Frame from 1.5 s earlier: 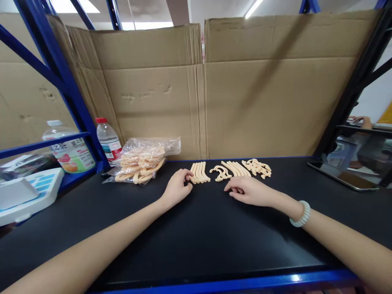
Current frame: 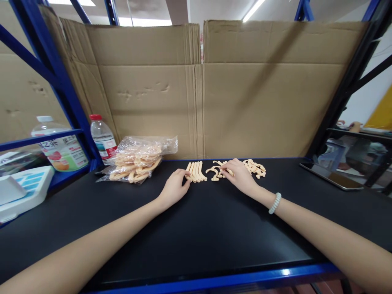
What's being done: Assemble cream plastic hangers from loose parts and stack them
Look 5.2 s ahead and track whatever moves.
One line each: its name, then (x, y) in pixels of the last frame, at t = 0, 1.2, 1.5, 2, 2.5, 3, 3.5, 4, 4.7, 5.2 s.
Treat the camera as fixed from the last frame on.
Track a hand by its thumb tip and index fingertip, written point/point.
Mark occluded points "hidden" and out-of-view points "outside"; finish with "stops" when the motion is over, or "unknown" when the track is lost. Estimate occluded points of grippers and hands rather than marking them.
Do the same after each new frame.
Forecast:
cream plastic hanger arm: (188, 171) (201, 173) (194, 175) (190, 183) (194, 187) (193, 189) (193, 191) (194, 189) (195, 187) (196, 182)
cream plastic hanger hook: (222, 167) (225, 174) (224, 176) (224, 182) (223, 182) (222, 182) (223, 182) (222, 183) (223, 177) (222, 175)
left hand: (189, 180)/(191, 177) (207, 186)/(199, 170) (211, 190)/(205, 185) (212, 191)/(202, 190) (216, 197)/(205, 197) (215, 196)/(206, 198) (215, 199)/(206, 202) (216, 200)/(206, 200) (218, 197)/(207, 194) (218, 196)/(209, 190)
right hand: (221, 170)/(220, 172) (223, 175)/(221, 178) (220, 182)/(226, 180) (218, 188)/(220, 186) (216, 188)/(218, 190) (216, 190)/(219, 191) (214, 192)/(220, 192) (216, 191)/(221, 192) (215, 192)/(220, 191) (213, 190)/(215, 189)

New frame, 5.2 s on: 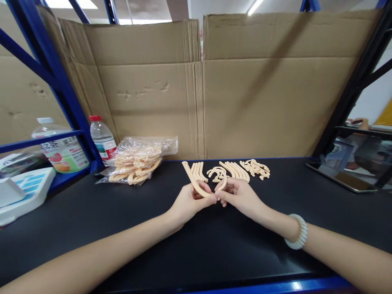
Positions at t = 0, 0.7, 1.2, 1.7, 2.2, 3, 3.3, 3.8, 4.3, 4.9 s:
cream plastic hanger arm: (195, 185) (189, 180) (190, 181) (190, 182) (191, 185) (190, 184) (191, 180) (194, 178) (203, 207) (202, 205)
cream plastic hanger hook: (224, 178) (215, 172) (214, 172) (211, 176) (210, 186) (209, 187) (211, 176) (219, 160) (224, 184) (224, 184)
cream plastic hanger arm: (230, 169) (229, 167) (226, 166) (220, 166) (226, 175) (225, 179) (223, 173) (241, 177) (244, 201) (243, 200)
left hand: (219, 199)/(210, 193) (215, 191)/(210, 187) (214, 193)/(209, 188) (215, 197)/(210, 191) (217, 202)/(212, 195) (214, 202)/(208, 197) (216, 196)/(210, 192) (197, 178)/(193, 176) (198, 210)/(197, 209) (197, 206)/(196, 207)
right hand: (213, 193)/(216, 192) (233, 176)/(230, 180) (231, 166)/(227, 168) (227, 181)/(226, 171) (218, 192)/(217, 184) (215, 200)/(215, 194) (213, 195)/(216, 191) (245, 180)/(244, 177) (254, 202)/(253, 197) (253, 202)/(253, 198)

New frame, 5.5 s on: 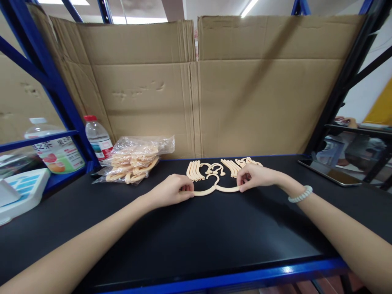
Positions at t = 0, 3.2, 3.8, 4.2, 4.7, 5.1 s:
cream plastic hanger hook: (219, 167) (219, 167) (219, 167) (221, 167) (222, 161) (227, 155)
left hand: (192, 195)/(192, 198) (185, 176)/(191, 178) (187, 179)/(193, 176) (189, 179)/(192, 179) (188, 176)/(191, 179) (196, 179)/(200, 179)

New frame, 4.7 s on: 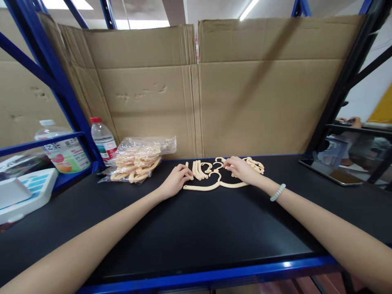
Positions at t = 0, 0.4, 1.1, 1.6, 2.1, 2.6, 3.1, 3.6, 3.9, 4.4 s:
cream plastic hanger arm: (187, 170) (195, 165) (197, 174) (191, 183) (192, 186) (192, 185) (193, 183) (194, 179) (194, 176) (193, 176)
cream plastic hanger hook: (222, 161) (227, 155) (224, 161) (226, 168) (219, 174) (221, 173) (221, 173) (220, 173) (215, 171) (212, 169)
left hand: (189, 176)/(192, 178) (197, 178)/(201, 178) (207, 186)/(204, 184) (210, 190)/(202, 190) (211, 192)/(203, 193) (212, 192)/(203, 193) (213, 192)/(204, 192) (212, 188)/(203, 181) (214, 190)/(204, 183) (212, 188)/(203, 181)
right hand: (228, 167)/(225, 169) (225, 171)/(225, 169) (220, 179)/(224, 174) (215, 186)/(219, 185) (213, 186)/(218, 188) (212, 188)/(219, 187) (211, 188)/(219, 187) (210, 186)/(216, 188) (217, 175)/(217, 179) (232, 174)/(230, 176)

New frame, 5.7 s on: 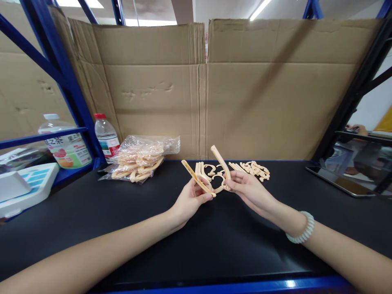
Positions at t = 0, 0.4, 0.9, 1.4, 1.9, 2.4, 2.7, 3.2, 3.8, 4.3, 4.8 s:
cream plastic hanger arm: (216, 190) (216, 190) (216, 190) (216, 190) (216, 190) (216, 190) (216, 190) (216, 190) (205, 192) stops
cream plastic hanger arm: (196, 178) (198, 179) (200, 177) (198, 177) (187, 177) (197, 183) (200, 194) (202, 195) (204, 189) stops
cream plastic hanger hook: (208, 181) (209, 183) (216, 179) (218, 172) (208, 161) (223, 167) (223, 176) (225, 178) (223, 174) stops
cream plastic hanger arm: (224, 166) (224, 173) (225, 173) (223, 171) (233, 178) (242, 186) (242, 196) (242, 196) (241, 190) (240, 188) (239, 186)
left hand: (217, 196)/(207, 186) (218, 197)/(209, 186) (220, 197)/(212, 185) (218, 195)/(208, 187) (207, 181)/(198, 180) (198, 186)/(195, 181) (198, 196)/(195, 192) (197, 195)/(198, 191) (199, 192)/(202, 190) (199, 190)/(201, 189) (199, 189)/(202, 187)
right hand: (224, 182)/(225, 178) (219, 192)/(220, 187) (218, 192)/(222, 188) (217, 192)/(224, 188) (238, 178)/(239, 173) (246, 187)/(250, 184) (252, 197)/(255, 192) (252, 198)/(252, 190) (254, 196)/(251, 192) (252, 193)/(248, 189) (251, 191)/(247, 187)

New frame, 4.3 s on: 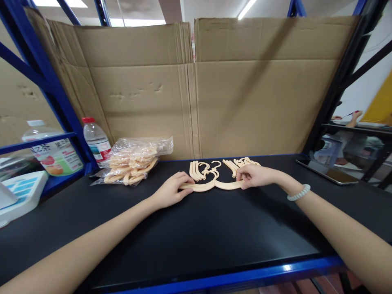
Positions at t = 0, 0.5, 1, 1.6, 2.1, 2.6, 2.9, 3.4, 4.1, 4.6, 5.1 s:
cream plastic hanger arm: (191, 171) (191, 171) (191, 171) (191, 171) (191, 171) (191, 170) (190, 171) (186, 172) (180, 170) (169, 160) (198, 176)
cream plastic hanger hook: (219, 163) (219, 163) (219, 163) (219, 163) (219, 163) (219, 163) (219, 163) (219, 163) (215, 163) (215, 153) (217, 174)
left hand: (193, 189)/(194, 188) (192, 188)/(195, 186) (191, 188)/(194, 186) (186, 180)/(188, 176) (188, 178)/(193, 173) (188, 178)/(194, 173) (188, 178)/(193, 173) (178, 177)/(189, 173) (179, 178)/(186, 179) (174, 170)/(181, 170) (206, 191)/(203, 185)
right hand: (244, 188)/(240, 185) (243, 186)/(240, 183) (241, 186)/(238, 182) (240, 169)/(239, 172) (241, 169)/(245, 173) (242, 170)/(244, 174) (241, 170)/(243, 175) (239, 165)/(239, 169) (221, 163)/(216, 165) (220, 152)/(220, 155) (223, 171)/(222, 174)

